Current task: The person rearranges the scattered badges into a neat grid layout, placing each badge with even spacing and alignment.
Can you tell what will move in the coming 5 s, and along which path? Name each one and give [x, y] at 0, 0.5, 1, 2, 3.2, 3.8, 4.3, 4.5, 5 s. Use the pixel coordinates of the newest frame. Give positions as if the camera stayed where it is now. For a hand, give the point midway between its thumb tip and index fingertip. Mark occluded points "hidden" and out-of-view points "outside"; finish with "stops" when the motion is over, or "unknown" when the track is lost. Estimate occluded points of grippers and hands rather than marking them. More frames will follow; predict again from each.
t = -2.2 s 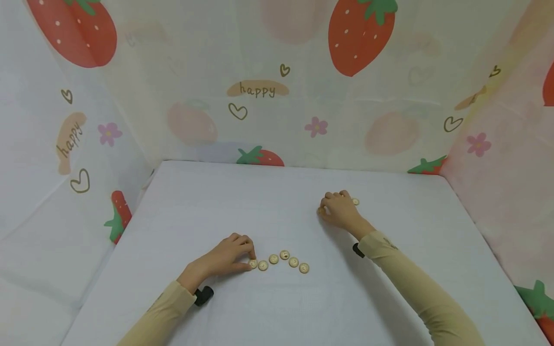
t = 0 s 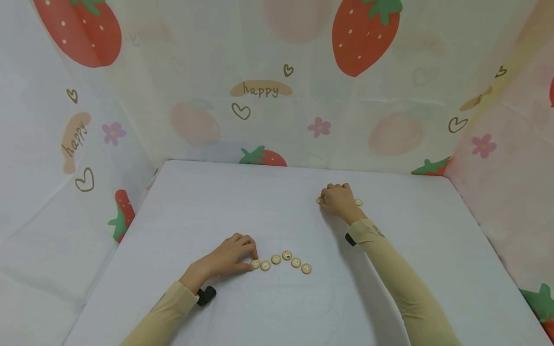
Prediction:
right hand: [315, 198] [316, 198] [319, 201] [315, 214] [304, 236] [303, 250] [302, 260] stops

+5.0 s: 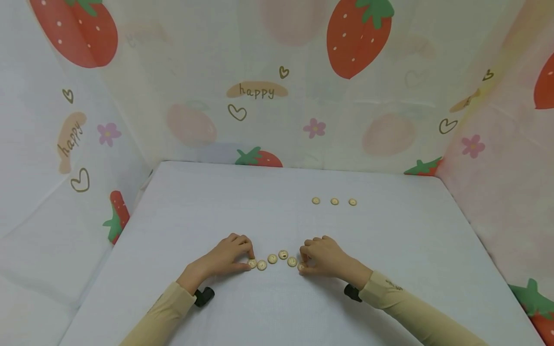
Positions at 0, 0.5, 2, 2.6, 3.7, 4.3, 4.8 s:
round gold badge: [302, 267] [303, 265] [307, 246] [312, 237] [317, 218] [317, 214] [317, 212]
right hand: [298, 261] [300, 258] [304, 240] [308, 232] [313, 214] [313, 210] [312, 209]

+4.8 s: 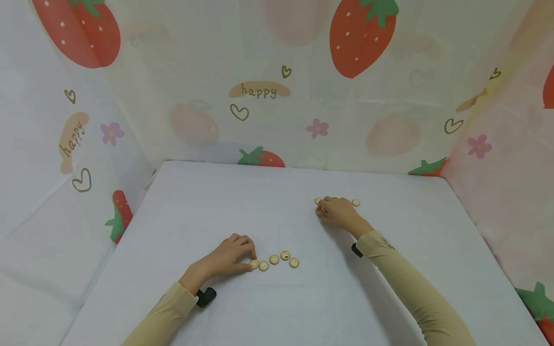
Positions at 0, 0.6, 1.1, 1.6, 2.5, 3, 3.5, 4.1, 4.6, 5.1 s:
right hand: [315, 210] [315, 210] [316, 212] [310, 220] [297, 241] [292, 251] [287, 258] [288, 259] [292, 257] [295, 254]

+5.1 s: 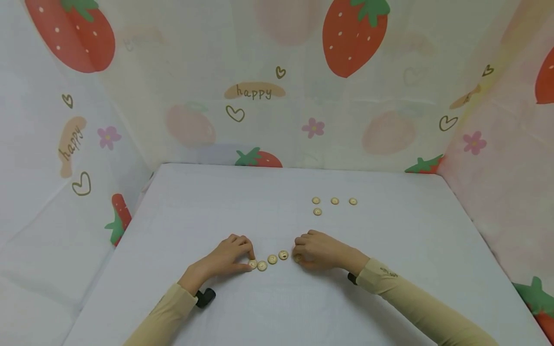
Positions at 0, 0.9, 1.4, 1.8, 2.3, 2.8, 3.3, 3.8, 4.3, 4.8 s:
round gold badge: [298, 258] [310, 244] [318, 238] [325, 233] [333, 225] [337, 218] [337, 214] stops
right hand: [293, 253] [304, 241] [312, 234] [318, 230] [326, 222] [330, 216] [329, 212] stops

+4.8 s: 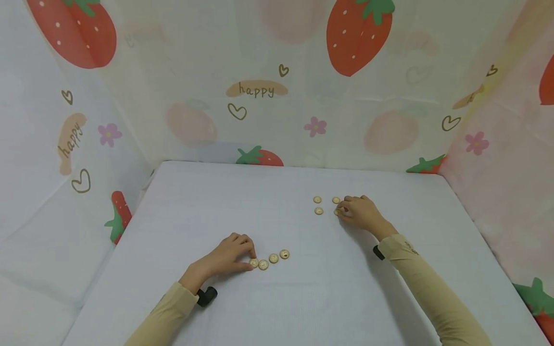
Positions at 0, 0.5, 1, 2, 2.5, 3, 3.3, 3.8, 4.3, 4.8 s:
gold badge with dark spot: [284, 254] [284, 254] [284, 254] [284, 254] [284, 254] [285, 254] [284, 254] [287, 252] [294, 247] [303, 243]
right hand: [330, 209] [324, 212] [312, 220] [286, 239] [281, 248] [280, 249] [280, 250] [284, 248] [290, 242] [299, 237]

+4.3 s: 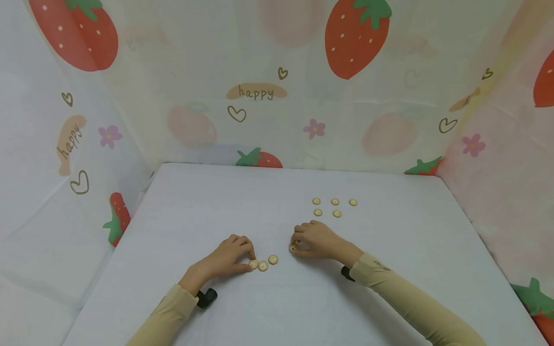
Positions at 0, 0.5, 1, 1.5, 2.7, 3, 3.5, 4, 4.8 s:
gold badge with dark spot: [293, 248] [302, 244] [312, 240] [326, 234] [351, 220] [354, 216] stops
right hand: [289, 244] [298, 239] [308, 236] [320, 230] [344, 217] [346, 214] [348, 212] [352, 209] [347, 213]

